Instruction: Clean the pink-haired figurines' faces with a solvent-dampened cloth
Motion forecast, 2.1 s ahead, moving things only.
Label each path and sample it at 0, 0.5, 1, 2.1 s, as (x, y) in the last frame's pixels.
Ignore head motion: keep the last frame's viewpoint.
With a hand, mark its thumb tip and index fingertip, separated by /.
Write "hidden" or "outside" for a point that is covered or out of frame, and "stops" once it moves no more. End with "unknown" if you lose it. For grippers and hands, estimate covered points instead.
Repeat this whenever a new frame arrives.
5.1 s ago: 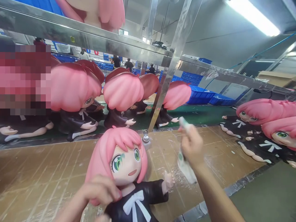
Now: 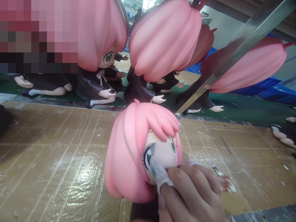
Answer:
white cloth with green stains: (160, 174) (156, 161) hidden hidden
right hand: (165, 184)/(160, 186) (161, 178)/(159, 180) unknown

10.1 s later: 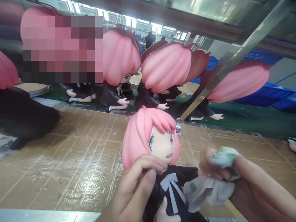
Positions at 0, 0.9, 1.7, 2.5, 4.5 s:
white cloth with green stains: (214, 179) (225, 180) (244, 180) (263, 206) (181, 129)
left hand: (154, 170)/(165, 170) (214, 112)/(203, 127) (243, 115)/(210, 123) (260, 127)/(220, 132) unknown
right hand: (237, 159)/(217, 172) (256, 164)/(224, 182) outside/(222, 134) (276, 206)/(229, 197) (180, 138)/(181, 134)

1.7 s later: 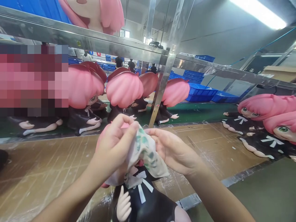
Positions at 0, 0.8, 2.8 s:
white cloth with green stains: (146, 154) (150, 163) (150, 135)
left hand: (141, 122)/(135, 128) (145, 127)/(138, 133) unknown
right hand: (159, 132)/(143, 133) (151, 160)/(148, 167) (151, 142)/(151, 139)

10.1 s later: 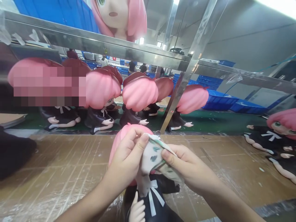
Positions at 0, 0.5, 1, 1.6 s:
white cloth with green stains: (154, 160) (171, 179) (171, 173) (174, 180)
left hand: (150, 133)/(150, 140) (163, 139)/(158, 146) (165, 145)/(156, 152) (164, 143)/(155, 144)
right hand: (160, 150)/(153, 163) (170, 174)/(160, 179) (171, 156)/(160, 155) (168, 160)/(156, 158)

